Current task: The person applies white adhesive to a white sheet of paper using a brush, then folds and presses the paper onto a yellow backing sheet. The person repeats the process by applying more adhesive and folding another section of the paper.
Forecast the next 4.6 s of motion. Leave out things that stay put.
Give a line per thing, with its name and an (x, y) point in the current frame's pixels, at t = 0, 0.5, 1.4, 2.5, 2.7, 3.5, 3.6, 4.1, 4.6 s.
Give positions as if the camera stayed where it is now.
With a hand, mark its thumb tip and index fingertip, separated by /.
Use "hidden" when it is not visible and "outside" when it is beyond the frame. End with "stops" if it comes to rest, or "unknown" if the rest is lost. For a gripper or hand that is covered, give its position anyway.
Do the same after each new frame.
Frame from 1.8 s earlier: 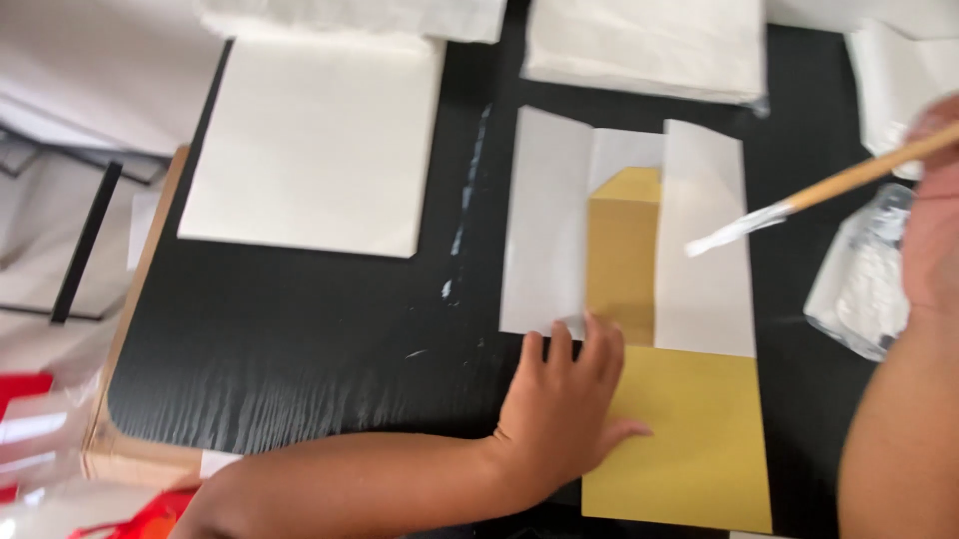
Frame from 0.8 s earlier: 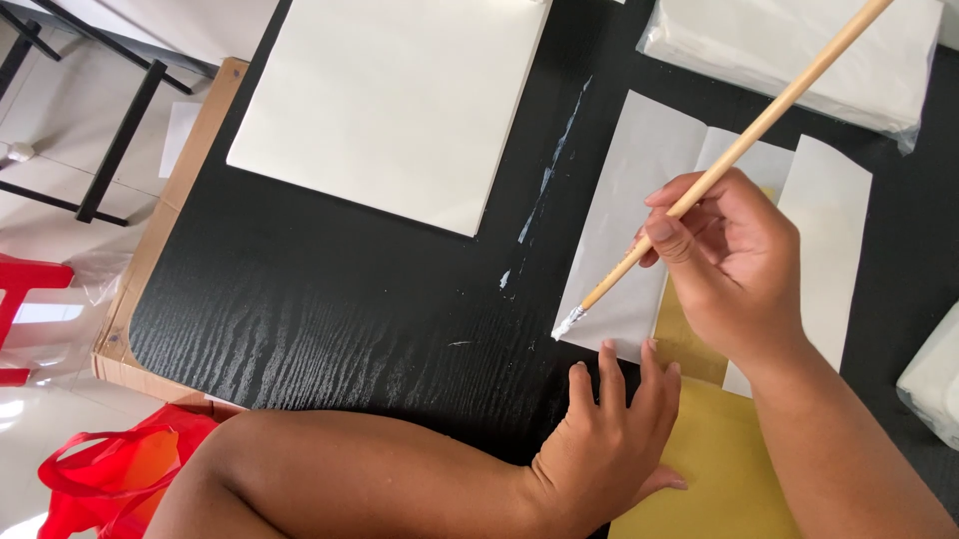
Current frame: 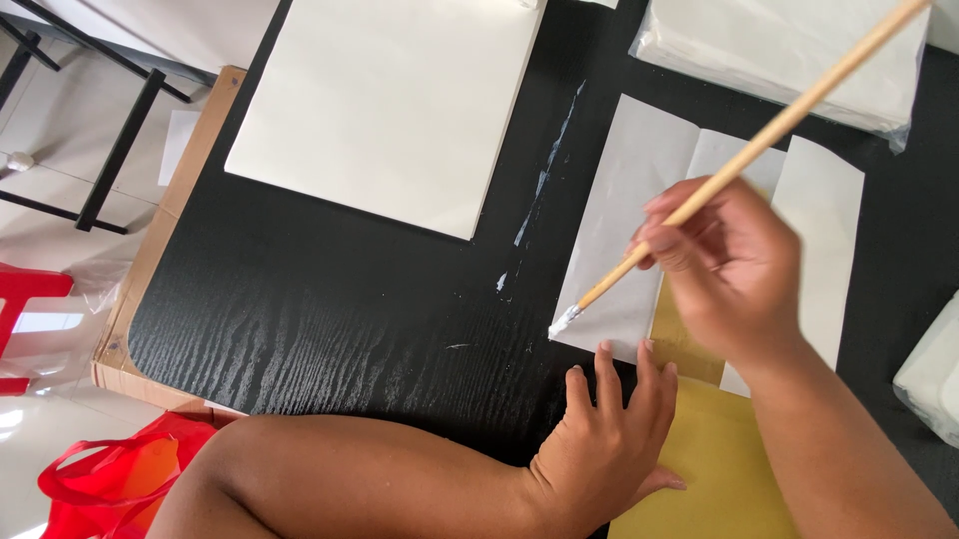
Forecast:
long wooden glue brush: (754, 150) (782, 157) (796, 191) (808, 174) (815, 171) (831, 136) (814, 122) (774, 89) (783, 82)
right hand: (646, 231)/(653, 215) (660, 229)/(668, 214) (690, 246)/(697, 231) (695, 220)/(704, 211) (719, 204)/(730, 192) (758, 147)/(781, 143) (737, 144)/(762, 144) (703, 110)/(730, 118) (707, 117)/(725, 117)

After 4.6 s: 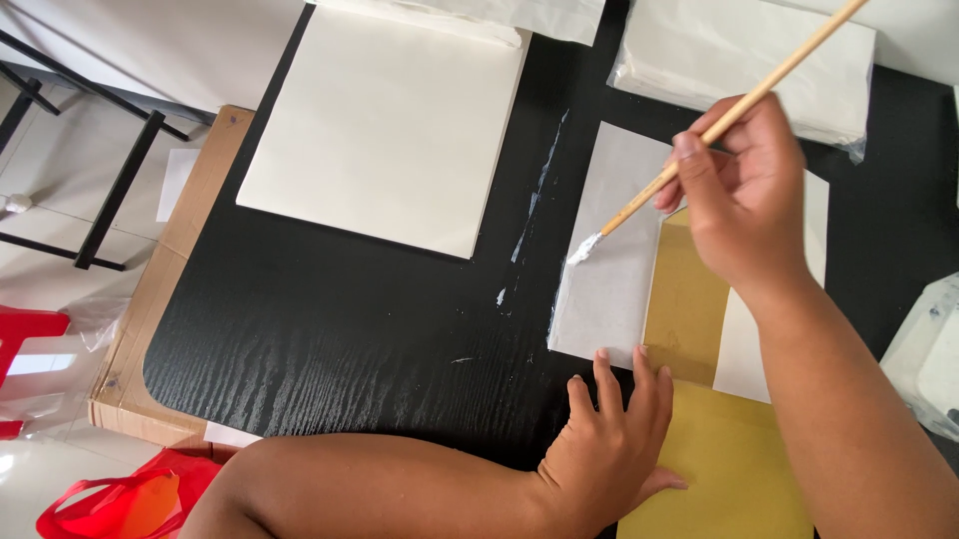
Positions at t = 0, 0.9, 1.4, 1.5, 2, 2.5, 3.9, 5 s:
long wooden glue brush: (742, 106) (777, 165) (785, 165) (782, 167) (786, 165) (796, 156) (765, 82) (779, 115)
right hand: (679, 138)/(695, 137) (719, 182)/(744, 183) (737, 172)/(762, 172) (731, 177)/(755, 176) (733, 169)/(756, 169) (758, 151)/(779, 148) (715, 85)/(737, 88) (732, 97)/(768, 95)

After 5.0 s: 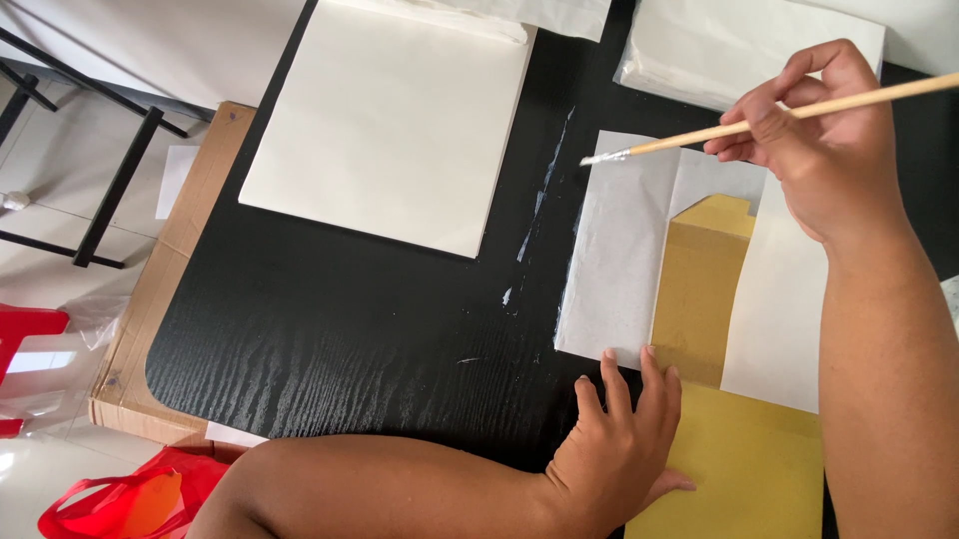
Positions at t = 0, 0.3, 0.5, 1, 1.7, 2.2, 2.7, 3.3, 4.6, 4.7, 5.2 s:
long wooden glue brush: (794, 114) (804, 113) (796, 114) (784, 114) (778, 110) outside outside outside outside outside (916, 62)
left hand: (693, 483)/(673, 369) (692, 484)/(671, 371) (691, 481)/(671, 370) (694, 483)/(673, 370) (695, 482)/(673, 370) (690, 479)/(674, 370) (708, 485)/(693, 377) (711, 462)/(697, 385) (687, 422)/(635, 398) stops
right hand: (746, 96)/(784, 93) (764, 107)/(808, 109) (763, 113)/(810, 102) (742, 121)/(792, 96) (743, 111)/(800, 95) outside unknown

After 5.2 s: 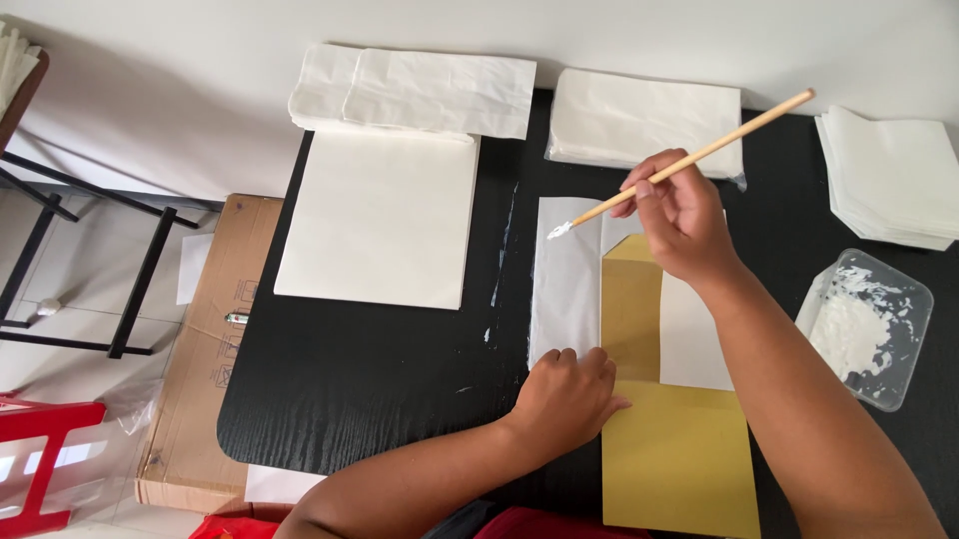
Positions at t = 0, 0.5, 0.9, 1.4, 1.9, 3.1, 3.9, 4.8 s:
long wooden glue brush: (682, 163) (634, 160) (637, 150) (640, 133) (629, 109) (616, 100) (636, 120) (637, 103)
right hand: (638, 186)/(631, 188) (601, 180)/(597, 181) (603, 168)/(600, 170) (607, 149)/(604, 152) (601, 120)/(603, 129) (590, 108)/(597, 117) (618, 129)/(616, 130) (610, 114)/(609, 112)

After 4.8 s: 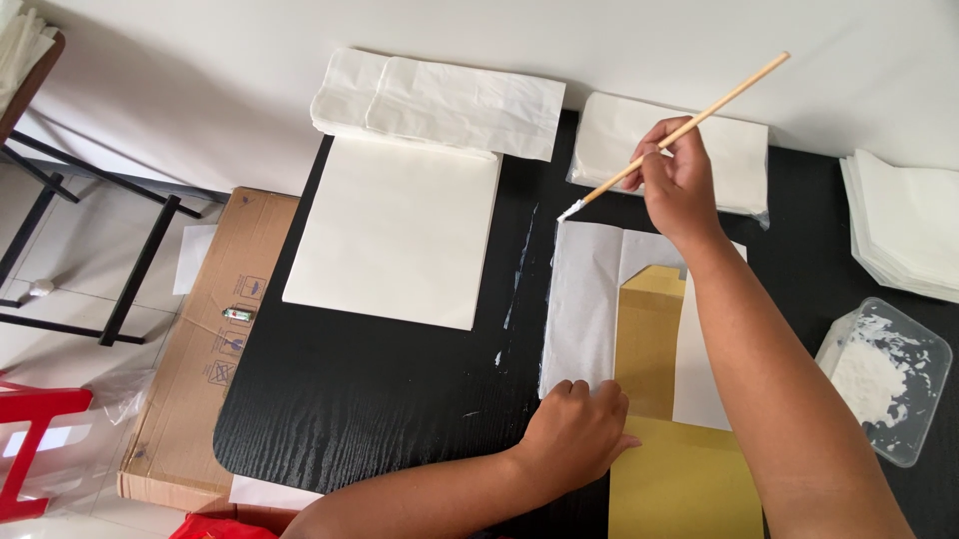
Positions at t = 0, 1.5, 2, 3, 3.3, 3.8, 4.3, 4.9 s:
long wooden glue brush: (673, 136) (859, 226) outside outside stops
creased white paper sheet: (583, 307) (583, 307) (583, 307) (583, 307) (583, 307) (583, 307) (583, 307) (639, 308)
left hand: (638, 446)/(597, 422) (647, 465)/(614, 400) (652, 447)/(636, 411) (644, 441)/(635, 402) (642, 444)/(637, 405) (646, 457)/(629, 404) (662, 490)/(624, 425) (685, 475)/(663, 416)
right hand: (646, 146)/(645, 144) (847, 221)/(860, 212) outside outside (805, 362)/(788, 339) (652, 373)/(647, 346) (651, 377)/(648, 348) (686, 365)/(672, 348)

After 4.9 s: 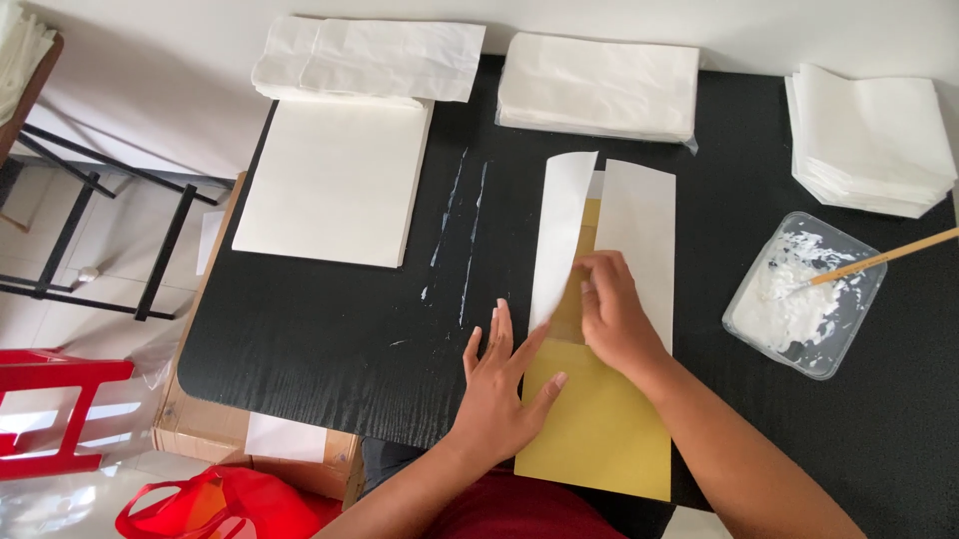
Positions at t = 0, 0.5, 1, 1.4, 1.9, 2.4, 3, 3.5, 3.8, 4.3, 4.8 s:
creased white paper sheet: (560, 240) (574, 247) (577, 248) (583, 252) (591, 255) (589, 253) (590, 249) (558, 236) (562, 234) (565, 235) (568, 238)
yellow cardboard backing sheet: (592, 367) (592, 367) (592, 367) (592, 367) (592, 367) (592, 367) (580, 353) (553, 339) (554, 337) (548, 332) (550, 330)
left hand: (563, 378)/(550, 327) (576, 377)/(558, 329) (586, 386)/(555, 339) (584, 395)/(579, 331) (588, 400)/(612, 350) (586, 396)/(604, 332) (549, 330)/(563, 293) (530, 317)/(543, 283) (540, 331)/(555, 301) (542, 316)/(558, 279) (565, 224)/(581, 175)
right hand: (586, 284)/(574, 269) (592, 284)/(638, 232) (610, 275)/(626, 233) (621, 275)/(624, 231) (623, 273)/(625, 230) (624, 273)/(625, 230) (588, 344)/(609, 290) (556, 332)/(584, 278) (555, 335)/(573, 298) (551, 340)/(555, 308) (555, 340)/(556, 310)

